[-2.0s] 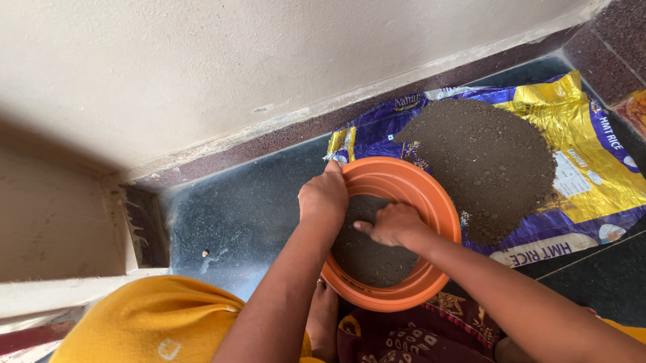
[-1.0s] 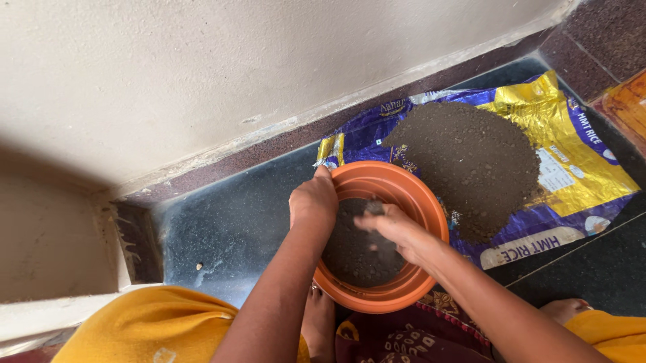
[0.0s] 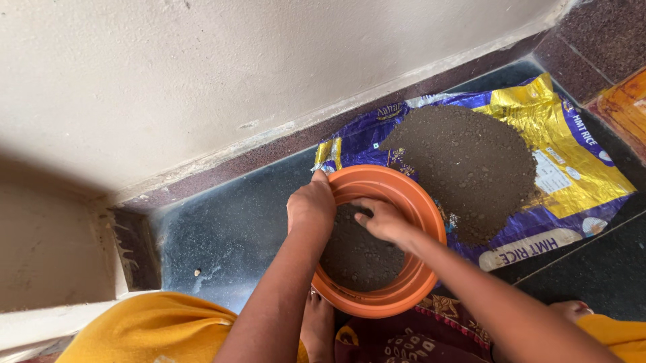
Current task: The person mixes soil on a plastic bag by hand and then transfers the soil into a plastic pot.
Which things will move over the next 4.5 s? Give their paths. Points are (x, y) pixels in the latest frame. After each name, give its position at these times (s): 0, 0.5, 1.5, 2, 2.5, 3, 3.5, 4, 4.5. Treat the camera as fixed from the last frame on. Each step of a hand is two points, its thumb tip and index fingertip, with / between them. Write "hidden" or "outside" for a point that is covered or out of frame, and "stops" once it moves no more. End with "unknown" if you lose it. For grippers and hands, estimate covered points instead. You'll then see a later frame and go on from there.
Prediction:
left hand: (319, 204)/(311, 188) (316, 193)/(311, 186) (319, 168)/(321, 161) (335, 166)/(352, 171) (352, 155)/(371, 158) (351, 138)/(369, 135) (344, 140)/(350, 135) (329, 179)/(332, 158) (316, 188)/(327, 161)
right hand: (354, 218)/(351, 203) (346, 225)/(349, 230) (373, 191)/(350, 184) (388, 162)/(371, 149) (506, 121)/(497, 113) (530, 113)/(529, 102) (431, 144)/(417, 142) (343, 237)/(337, 212) (347, 248)/(333, 245)

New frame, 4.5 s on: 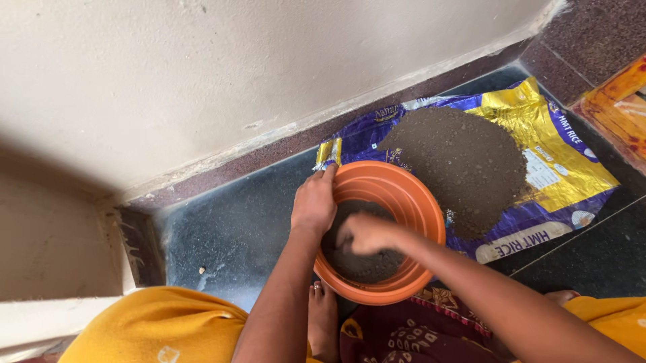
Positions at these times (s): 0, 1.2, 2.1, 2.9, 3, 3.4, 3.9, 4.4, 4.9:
right hand: (351, 248)/(338, 246) (377, 198)/(357, 195) (402, 186)/(386, 176) (517, 128)/(510, 128) (502, 123)/(507, 122) (367, 208)/(365, 204) (347, 234)/(348, 207) (384, 242)/(382, 236) (392, 270)/(376, 280)

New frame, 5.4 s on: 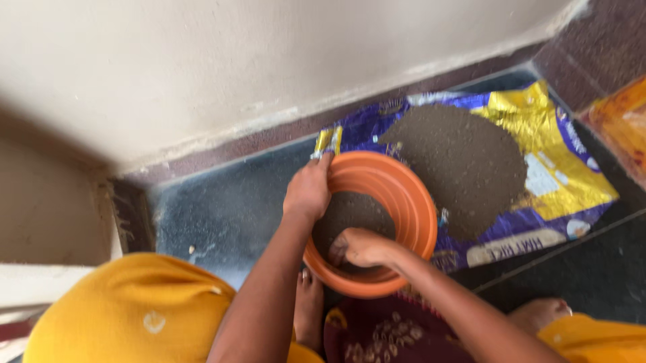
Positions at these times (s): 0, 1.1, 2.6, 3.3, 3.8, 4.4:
right hand: (355, 250)/(334, 254) (365, 199)/(366, 190) (454, 132)/(453, 129) (495, 134)/(488, 117) (331, 217)/(335, 192) (366, 228)/(350, 214)

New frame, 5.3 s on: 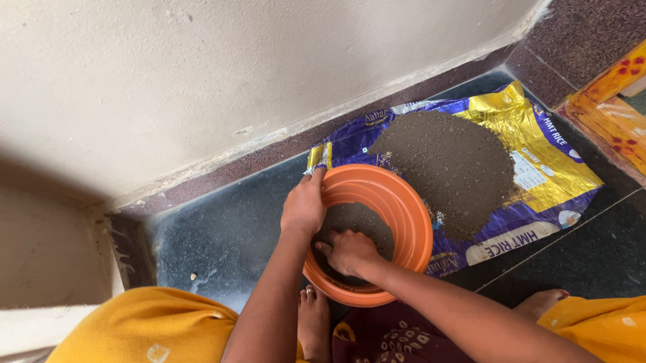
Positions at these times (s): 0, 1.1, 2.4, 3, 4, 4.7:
orange plastic pot: (364, 236) (358, 240) (358, 223) (291, 219) (261, 220) (261, 220)
left hand: (312, 197)/(321, 171) (309, 193)/(320, 170) (304, 203)/(295, 198) (243, 200)/(227, 192) (369, 197)/(374, 172) (397, 189)/(387, 178)
right hand: (317, 243)/(333, 237) (419, 155)/(421, 160) (402, 190)/(407, 180) (346, 184)/(349, 174) (465, 222)/(449, 217) (418, 228)/(412, 199)

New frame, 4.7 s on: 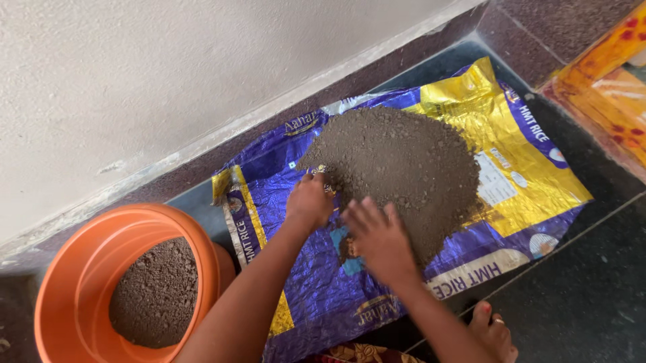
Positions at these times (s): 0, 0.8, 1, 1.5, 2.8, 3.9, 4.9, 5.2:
left hand: (329, 197)/(318, 182) (369, 157)/(351, 139) (367, 155)/(353, 142) (375, 154)/(368, 151) (384, 138)/(393, 129) (358, 134)/(374, 142) (346, 151)/(341, 141) (352, 148)/(347, 143)
right hand: (354, 244)/(343, 208) (447, 164)/(448, 155) (437, 166)/(438, 158) (414, 172)/(396, 158) (418, 143)/(401, 134) (372, 145)/(368, 142) (422, 129)/(417, 128) (412, 132)/(409, 145)

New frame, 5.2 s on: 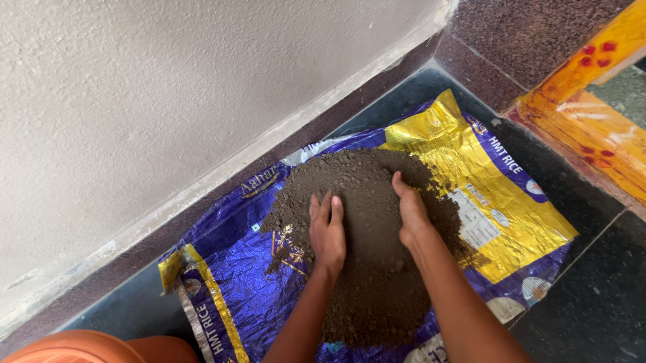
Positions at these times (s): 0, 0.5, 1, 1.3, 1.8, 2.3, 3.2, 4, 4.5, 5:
left hand: (335, 199)/(328, 191) (343, 195)/(336, 194) (358, 200)/(352, 186) (353, 189)/(366, 194) (356, 190)/(370, 198) (338, 196)/(365, 198) (365, 196)/(379, 199) (312, 182)/(323, 186) (293, 197)/(295, 197) (315, 221)/(303, 209)
right hand: (396, 173)/(393, 184) (387, 194)/(365, 189) (396, 199)/(380, 185) (386, 200)/(367, 189) (379, 199)/(363, 190) (406, 218)/(375, 195) (379, 196)/(369, 185) (310, 314)/(311, 275) (318, 293)/(314, 284) (364, 237)/(358, 216)

